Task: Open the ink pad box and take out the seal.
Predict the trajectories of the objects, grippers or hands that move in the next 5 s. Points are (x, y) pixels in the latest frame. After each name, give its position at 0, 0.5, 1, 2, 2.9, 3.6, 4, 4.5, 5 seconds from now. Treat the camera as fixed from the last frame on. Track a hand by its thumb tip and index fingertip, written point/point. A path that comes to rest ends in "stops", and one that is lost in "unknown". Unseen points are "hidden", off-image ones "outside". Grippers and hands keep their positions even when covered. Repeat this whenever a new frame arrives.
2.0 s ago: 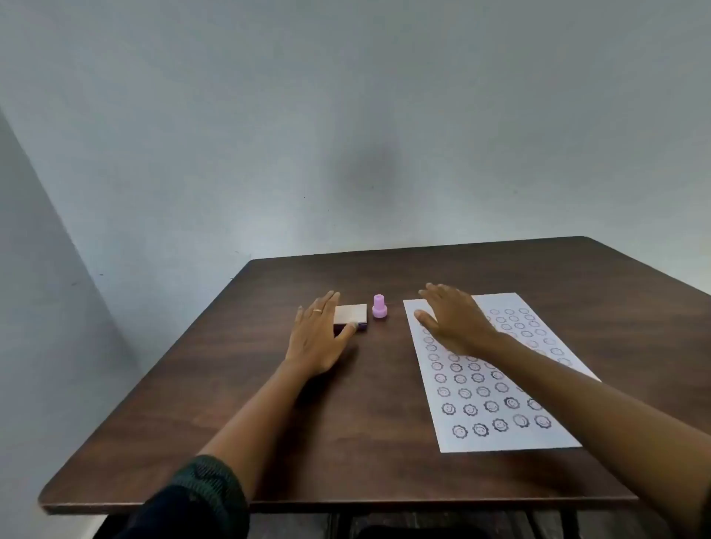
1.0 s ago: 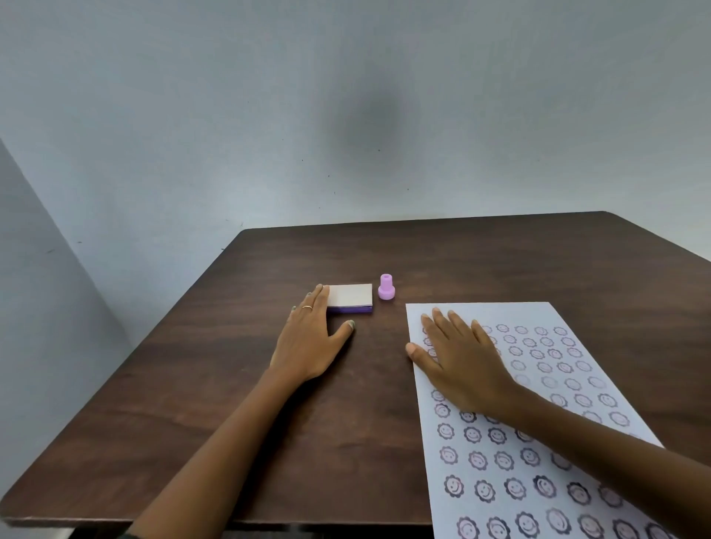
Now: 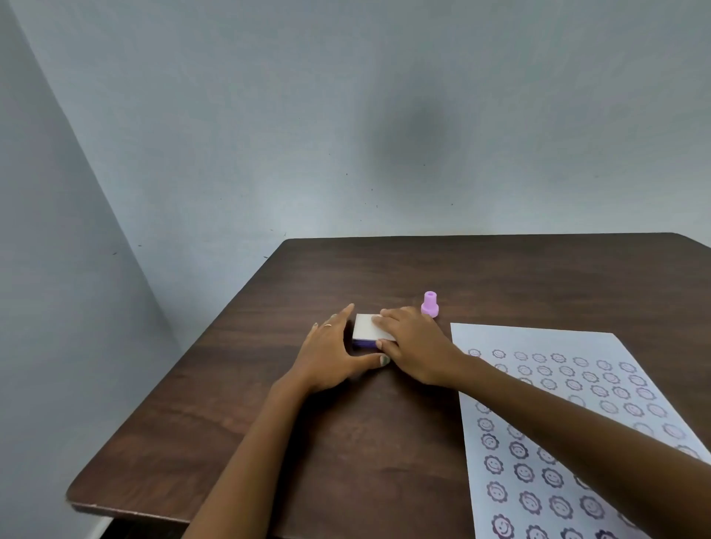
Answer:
purple ink pad box with white lid: (374, 330) (374, 376) (376, 379) (374, 366) (375, 372) (384, 361) stops
small pink seal stamp: (430, 304) (430, 304) (430, 304) (430, 304) (430, 307) (454, 324) (486, 297) (484, 298) (491, 296)
round stamp cap with yellow smiley: hidden hidden hidden hidden hidden (443, 326) (474, 297) (472, 296) (444, 314)
left hand: (387, 354)/(352, 301) (365, 400)/(355, 346) (365, 404)/(356, 345) (366, 394)/(343, 320) (366, 403)/(356, 351) (365, 345)/(357, 321) (495, 298)/(487, 283) (483, 301)/(473, 282) (459, 317)/(450, 299)
right hand: (376, 337)/(373, 312) (377, 394)/(358, 354) (391, 384)/(367, 350) (385, 313)/(377, 317) (429, 301)/(425, 292) (466, 315)/(451, 322) (494, 285)/(471, 304) (495, 287)/(476, 301) (497, 293)/(494, 285)

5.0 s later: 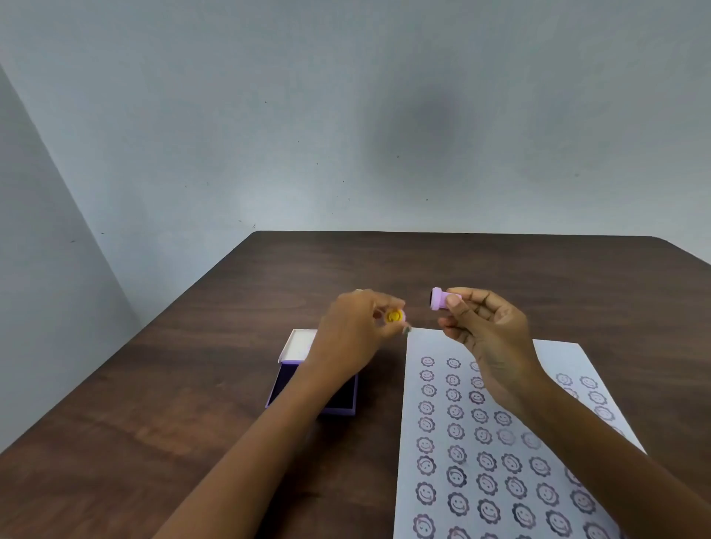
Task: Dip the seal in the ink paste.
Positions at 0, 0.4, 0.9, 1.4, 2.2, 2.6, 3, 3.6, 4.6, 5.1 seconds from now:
purple ink pad box with white lid: (298, 365) (298, 365) (298, 365) (296, 395) (289, 406) (295, 413) (308, 409) (309, 412) (312, 411) (315, 409)
small pink seal stamp: (442, 299) (439, 304) (422, 322) (283, 381) (252, 402) (251, 408) stops
round stamp cap with yellow smiley: (394, 317) (390, 340) stops
left hand: (410, 321)/(404, 300) (407, 337)/(403, 318) (307, 360)/(306, 330) (281, 418)/(285, 349) (279, 418)/(280, 353) (277, 423)/(286, 361) stops
right hand: (448, 297)/(448, 287) (446, 299)/(447, 291) (429, 311)/(430, 295) (306, 365)/(294, 343) (274, 384)/(265, 370) (275, 397)/(269, 382) (273, 403)/(272, 387) (279, 396)/(270, 385) stops

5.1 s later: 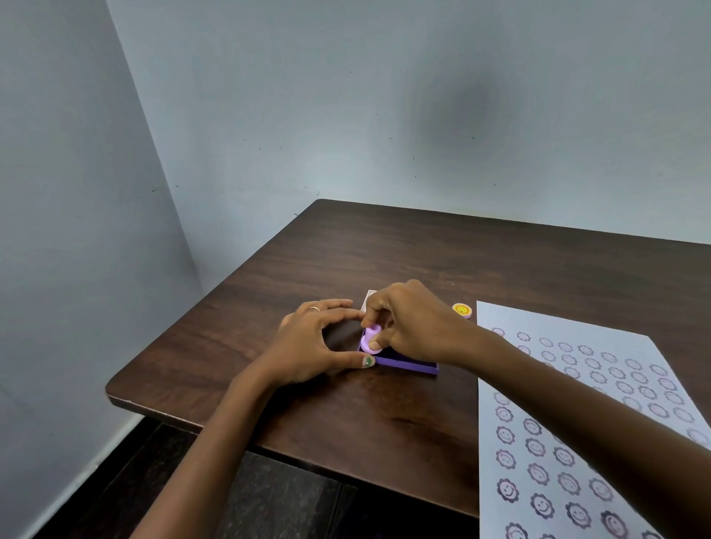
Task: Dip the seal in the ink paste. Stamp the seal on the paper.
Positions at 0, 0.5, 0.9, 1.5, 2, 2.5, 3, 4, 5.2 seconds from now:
purple ink pad box with white lid: (398, 356) (391, 355) (400, 343) (408, 332) stops
small pink seal stamp: (371, 339) (370, 339) (383, 318) (493, 293) (690, 310) (665, 333) (661, 344) (653, 345) (651, 346)
left hand: (372, 359)/(369, 310) (373, 359)/(370, 312) (375, 361)/(374, 313) (379, 346)/(370, 301) (545, 333)/(524, 296) (646, 379)/(610, 322) (649, 382)/(611, 324) (647, 377)/(610, 320) (645, 377)/(608, 320)
right hand: (370, 338)/(364, 326) (368, 340)/(365, 327) (382, 318)/(383, 302) (512, 294)/(492, 288) outside/(678, 292) (667, 332)/(653, 306) (664, 342)/(647, 319) (658, 344)/(641, 322) (647, 353)/(641, 328)

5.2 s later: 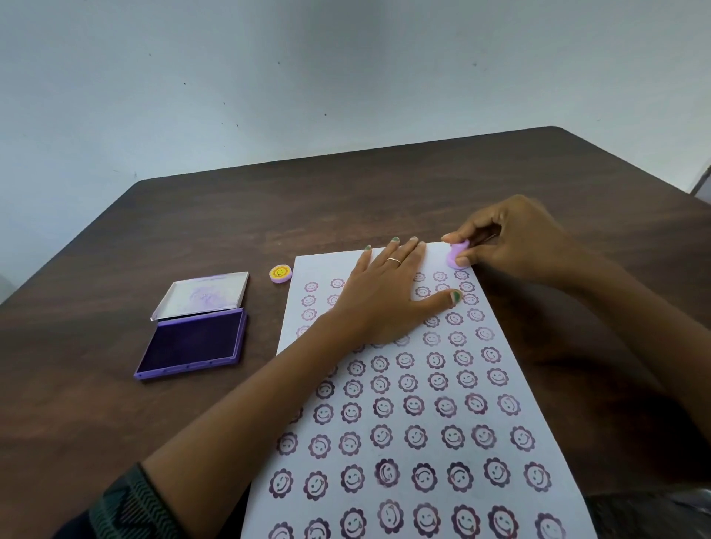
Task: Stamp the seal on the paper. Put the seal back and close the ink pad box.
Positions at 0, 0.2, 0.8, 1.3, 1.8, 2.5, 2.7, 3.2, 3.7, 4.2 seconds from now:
small pink seal stamp: (458, 255) (457, 255) (457, 254) (457, 254) (476, 218) (473, 220) (459, 222) (335, 199) (343, 223) (347, 224)
round stamp cap with yellow smiley: (280, 273) (280, 273) (280, 273) (280, 273) (280, 273) (280, 271) (280, 270) (308, 223) (333, 224) (334, 225)
left hand: (454, 289)/(426, 238) (454, 291)/(426, 238) (453, 291)/(426, 238) (455, 289)/(425, 238) (452, 286)/(429, 238) (296, 278)/(298, 251) (284, 271)/(290, 262) (312, 223)/(311, 217) (329, 226)/(332, 211) (332, 229)/(332, 211)
right hand: (455, 263)/(448, 239) (456, 263)/(450, 237) (456, 262)/(450, 238) (455, 262)/(448, 238) (473, 220)/(476, 197) (469, 227)/(474, 200) (454, 228)/(459, 201) (337, 203)/(340, 179) (345, 227)/(349, 209) (346, 231)/(351, 211)

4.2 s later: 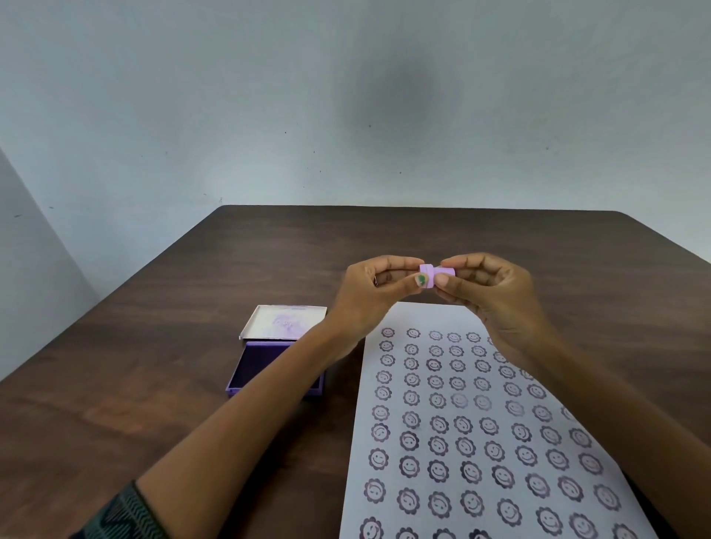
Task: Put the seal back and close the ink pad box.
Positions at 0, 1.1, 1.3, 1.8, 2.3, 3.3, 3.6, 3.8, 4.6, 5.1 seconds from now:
purple ink pad box with white lid: (276, 349) (276, 349) (276, 349) (276, 349) (276, 349) (272, 357) (273, 361) (273, 360) (248, 379) (244, 388)
small pink seal stamp: (437, 276) (394, 283) (377, 281) (362, 301) (371, 309) (340, 323) stops
left hand: (421, 278)/(420, 261) (405, 279)/(395, 291) (388, 291)/(379, 285) (373, 315)/(371, 301) (383, 326)/(380, 308) (244, 409)/(248, 330) (243, 401)/(249, 338) (245, 399)/(246, 336) (244, 404)/(241, 346) (245, 404)/(255, 335)
right hand: (441, 283)/(441, 264) (420, 290)/(421, 269) (394, 321)/(402, 292) (408, 328)/(413, 287) (426, 320)/(425, 282) (297, 309)/(292, 300) (313, 301)/(298, 301) (309, 304)/(291, 301) (274, 331)/(257, 327) (267, 392)/(269, 368)

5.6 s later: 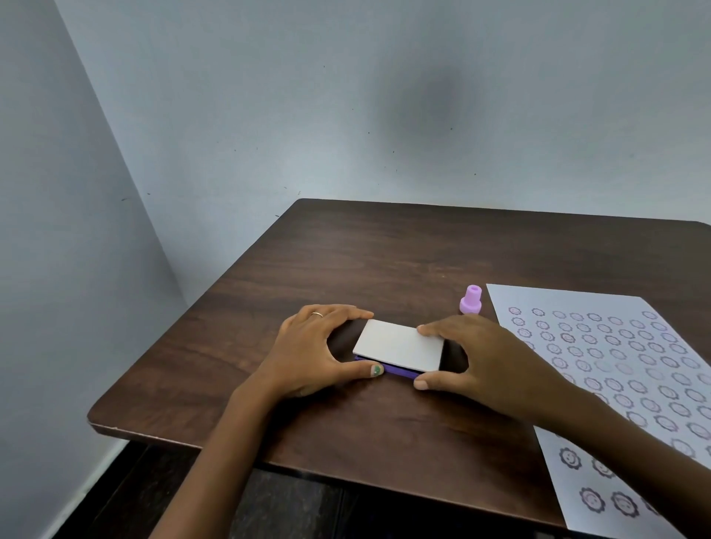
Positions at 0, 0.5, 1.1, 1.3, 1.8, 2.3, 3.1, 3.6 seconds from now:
purple ink pad box with white lid: (399, 348) (401, 350) (406, 338) (409, 332) (415, 298) (419, 292) stops
small pink seal stamp: (471, 300) (471, 300) (471, 300) (471, 300) (471, 300) (471, 300) (468, 286) (474, 273)
left hand: (381, 368)/(373, 311) (381, 367)/(376, 310) (430, 378)/(431, 321) (445, 379)/(430, 311) (447, 332)/(433, 281) (448, 332)/(434, 280) (453, 323)/(438, 273) (454, 322)/(443, 270)
right hand: (410, 378)/(410, 318) (423, 372)/(418, 329) (433, 361)/(430, 351) (492, 331)/(489, 310) (499, 326)/(512, 292) (499, 308)/(499, 283) (463, 287)/(458, 279) (464, 286)/(453, 270)

